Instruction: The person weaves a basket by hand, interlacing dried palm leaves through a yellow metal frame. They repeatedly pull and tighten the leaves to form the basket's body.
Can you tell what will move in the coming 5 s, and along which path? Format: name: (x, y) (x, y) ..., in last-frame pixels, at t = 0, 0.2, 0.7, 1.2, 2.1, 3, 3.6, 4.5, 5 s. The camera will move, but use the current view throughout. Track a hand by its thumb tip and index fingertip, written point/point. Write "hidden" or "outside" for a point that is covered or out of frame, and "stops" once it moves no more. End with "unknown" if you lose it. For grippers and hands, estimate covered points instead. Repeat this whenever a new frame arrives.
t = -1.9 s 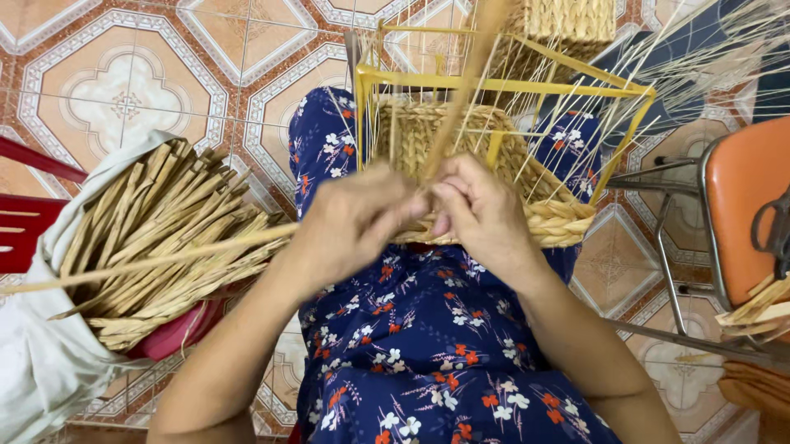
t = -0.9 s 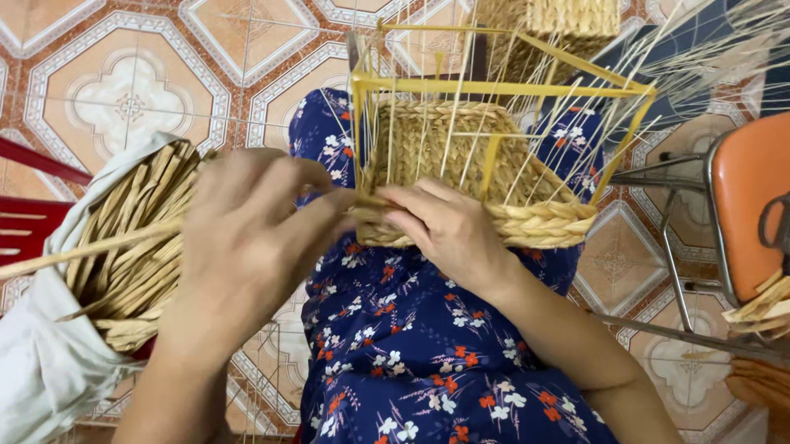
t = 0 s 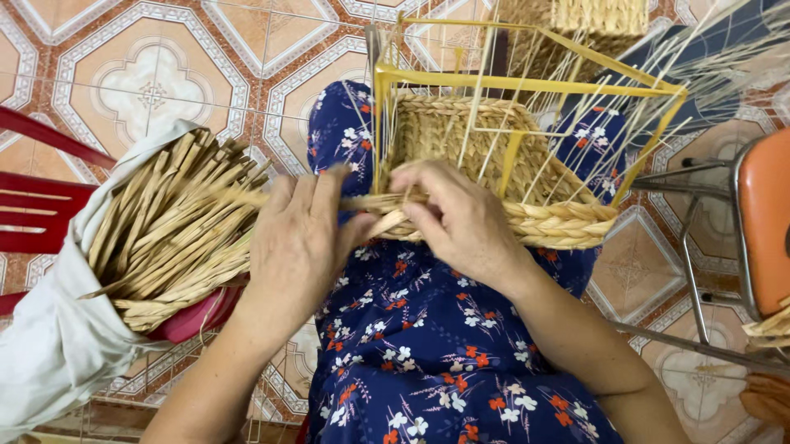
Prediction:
woven basket with yellow metal frame: (504, 154) (505, 155) (505, 154) (506, 155) (495, 155) (498, 161) (548, 123) (465, 146) (451, 145)
dried palm leaf strand: (253, 197) (363, 202) (181, 226) (374, 75) (323, 143) (347, 192) (417, 194) (474, 213) (472, 230)
dried palm leaf strand: (385, 222) (360, 240) (365, 226) (371, 210) (371, 210) (363, 190) (356, 172) (569, 280) (570, 289)
left hand: (367, 212)/(347, 173) (352, 211)/(344, 186) (323, 222)/(344, 197) (378, 161)/(388, 152) (286, 166)/(296, 172) (364, 204)/(367, 193) (287, 115)/(288, 100) (337, 154)/(307, 116) (549, 206)/(560, 197)
right hand: (411, 202)/(404, 183) (414, 185)/(412, 178) (384, 221)/(384, 188) (400, 182)/(412, 164) (397, 194)/(385, 154) (386, 202)/(385, 162) (534, 166)/(542, 126) (606, 185)/(610, 164) (591, 189)/(593, 171)

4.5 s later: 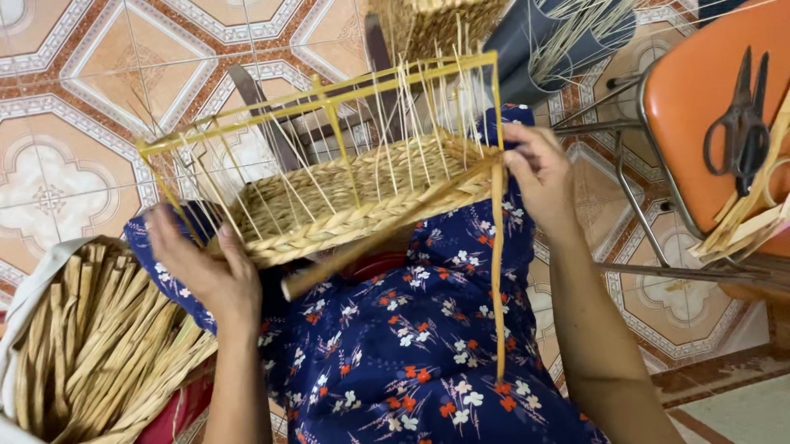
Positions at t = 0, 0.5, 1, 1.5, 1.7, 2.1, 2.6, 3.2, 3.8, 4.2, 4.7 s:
woven basket with yellow metal frame: (346, 173) (333, 176) (326, 173) stops
dried palm leaf strand: (393, 226) (385, 252) (462, 153) (400, 197) (405, 171) (415, 131) (332, 182) (334, 217) (456, 79) (413, 187) (399, 180)
dried palm leaf strand: (497, 265) (493, 281) (509, 294) (481, 283) (369, 258) (348, 257) (315, 255) hidden hidden (412, 208) (372, 234)
left hand: (220, 227)/(162, 210) (450, 203)/(459, 189) (493, 192)/(498, 167) (473, 216)/(459, 171) (442, 186)/(452, 168) (445, 161)/(453, 160) (427, 182)/(422, 166) (421, 196)/(429, 173) (453, 161)/(445, 160) (390, 191)/(386, 186) (390, 188)/(379, 176)
right hand: (508, 155)/(504, 133) (487, 170)/(482, 152) (487, 156)/(478, 146) (483, 150)/(479, 140) (487, 158)/(478, 145) (466, 157)/(466, 153) (463, 168)/(454, 159) (482, 138)/(475, 134) (455, 158)/(450, 150) (440, 173)/(435, 165) (420, 185)/(416, 170)

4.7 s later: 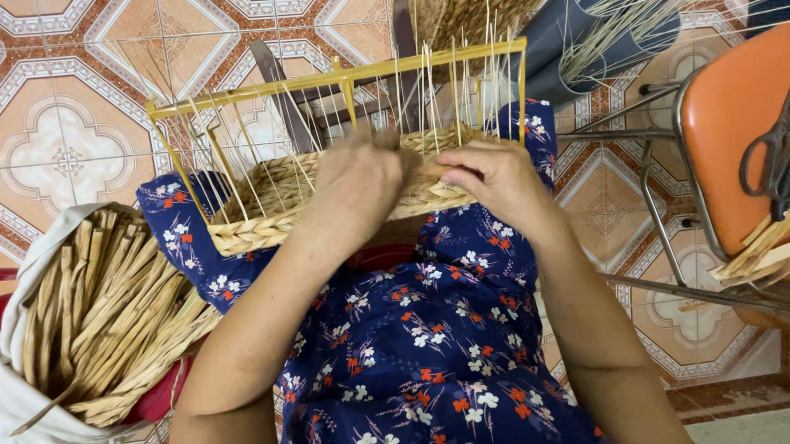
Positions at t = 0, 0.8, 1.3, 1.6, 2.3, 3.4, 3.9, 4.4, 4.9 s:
woven basket with yellow metal frame: (352, 155) (359, 153) (355, 151) (354, 157) (359, 157) (358, 155) (359, 152) (377, 140) (391, 134)
dried palm leaf strand: (426, 168) (426, 170) (433, 175) (420, 174) (392, 173) (385, 143) (375, 167) (399, 182) (375, 187)
dried palm leaf strand: (393, 220) (322, 259) (308, 234) (340, 224) (411, 204) hidden hidden hidden (374, 216)
left hand: (417, 175)/(406, 161) (392, 183)/(407, 161) (408, 191)/(409, 175) (426, 180)/(395, 175) (390, 196)/(374, 167) (415, 177)/(392, 175) (404, 200)/(409, 191) (378, 195)/(367, 182) (159, 265)/(156, 261)
right hand: (447, 175)/(445, 159) (454, 165)/(445, 159) (461, 138)/(456, 135) (432, 162)/(430, 155) (435, 177)/(426, 167) (425, 163)/(420, 153) (420, 169)/(413, 160) (433, 155)/(437, 147) (479, 155)/(474, 150)

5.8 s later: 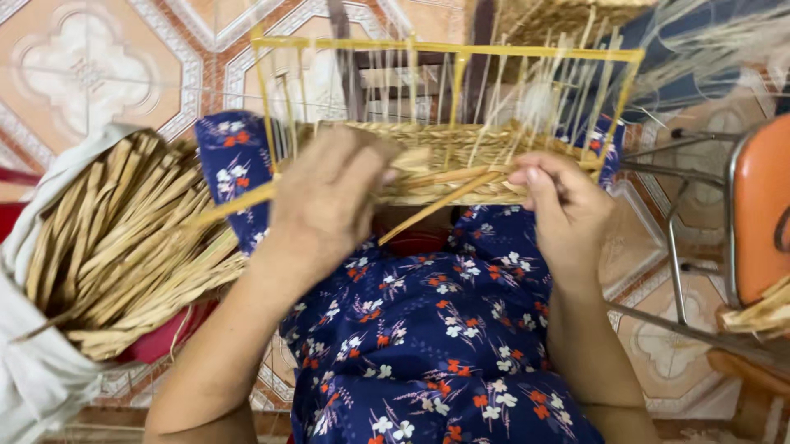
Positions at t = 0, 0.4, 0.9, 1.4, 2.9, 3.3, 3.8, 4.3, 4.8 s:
dried palm leaf strand: (434, 207) (434, 207) (434, 207) (434, 207) (434, 207) (434, 207) (434, 207) (447, 198) (455, 200)
long dried palm leaf strand: (259, 195) (300, 228) (301, 232) (310, 227) (245, 310) (243, 307) (254, 159) (368, 17) (539, 108)
left hand: (396, 169)/(395, 148) (481, 177)/(487, 163) (487, 182)/(483, 167) (488, 181)/(482, 173) (449, 188)/(447, 170) (451, 230)/(462, 171) (408, 169)/(407, 149) (450, 124)/(447, 93) (381, 170)/(398, 161)
right hand: (532, 173)/(524, 158) (501, 166)/(503, 160) (505, 198)/(507, 192) (496, 200)/(503, 194) (473, 172)/(465, 164) (473, 164)/(473, 155) (447, 172)/(451, 162) (456, 153)/(456, 148) (477, 159)/(466, 148)

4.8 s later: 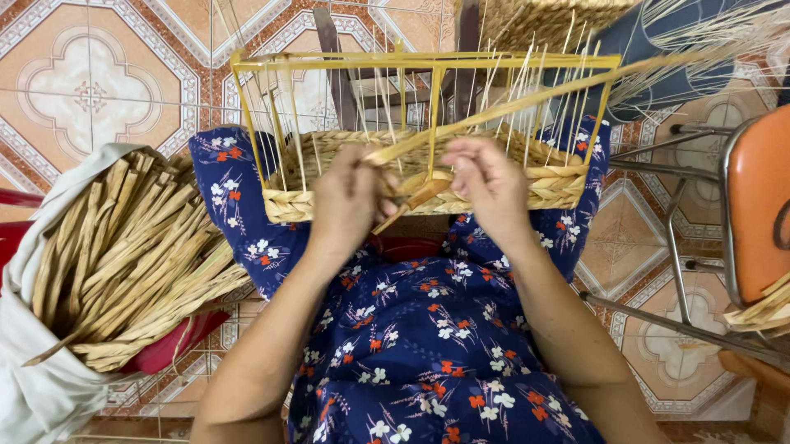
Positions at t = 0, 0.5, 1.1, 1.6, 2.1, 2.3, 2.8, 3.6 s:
woven basket with yellow metal frame: (425, 142) (427, 137) (428, 136) (431, 140) (428, 136) (433, 135) (436, 134) (443, 127)
dried palm leaf strand: (405, 207) (405, 207) (405, 207) (402, 177) (399, 150) (423, 145) hidden hidden
long dried palm leaf strand: (518, 105) (296, 162) (174, 212) (210, 199) (205, 197) (215, 218) (245, 308) (302, 306)
left hand: (366, 173)/(382, 163) (274, 179)/(290, 182) (195, 201)/(244, 237) (426, 204)/(396, 177) (396, 158)/(377, 170) (417, 145)/(407, 152) (391, 191)/(379, 187) (188, 249)/(183, 245)
right hand: (460, 158)/(450, 148) (523, 152)/(516, 144) (531, 155)/(524, 147) (446, 171)/(435, 149) (420, 165)/(422, 156) (439, 158)/(431, 148) (420, 175)/(415, 162) (445, 158)/(439, 144)

